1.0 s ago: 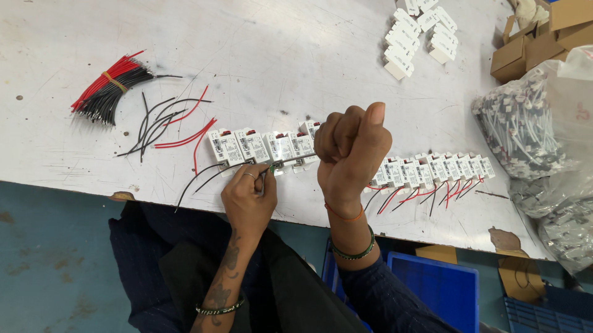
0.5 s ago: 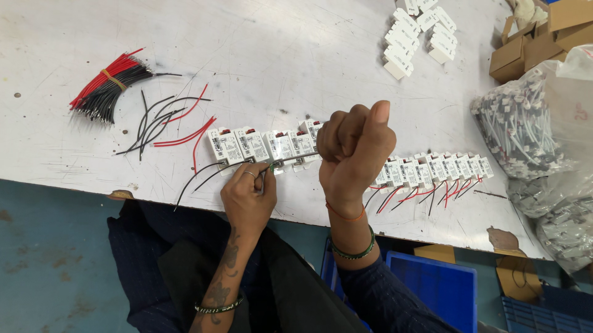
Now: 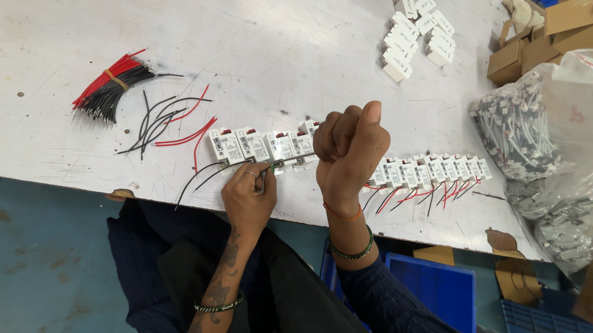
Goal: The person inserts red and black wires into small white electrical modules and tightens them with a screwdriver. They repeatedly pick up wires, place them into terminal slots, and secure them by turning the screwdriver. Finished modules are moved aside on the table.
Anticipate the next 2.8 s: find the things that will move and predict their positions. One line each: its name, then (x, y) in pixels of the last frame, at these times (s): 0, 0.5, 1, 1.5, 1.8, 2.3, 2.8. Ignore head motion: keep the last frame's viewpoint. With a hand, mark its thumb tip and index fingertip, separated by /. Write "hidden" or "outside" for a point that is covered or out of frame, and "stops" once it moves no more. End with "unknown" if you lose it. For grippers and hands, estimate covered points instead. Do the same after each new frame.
screwdriver: (306, 155) (305, 153) (303, 152) (335, 157) (340, 159) (330, 154) (324, 155)
left hand: (269, 170)/(268, 167) (270, 173)/(268, 169) (270, 173)/(269, 165) (234, 190)/(238, 185) (290, 177)/(292, 170) (285, 171)/(283, 168) (286, 172)/(284, 169)
right hand: (378, 111)/(354, 152) (376, 102)/(354, 146) (367, 102)/(348, 145) (414, 127)/(388, 164) (414, 128)/(390, 165) (388, 122)/(369, 160) (376, 117)/(360, 156)

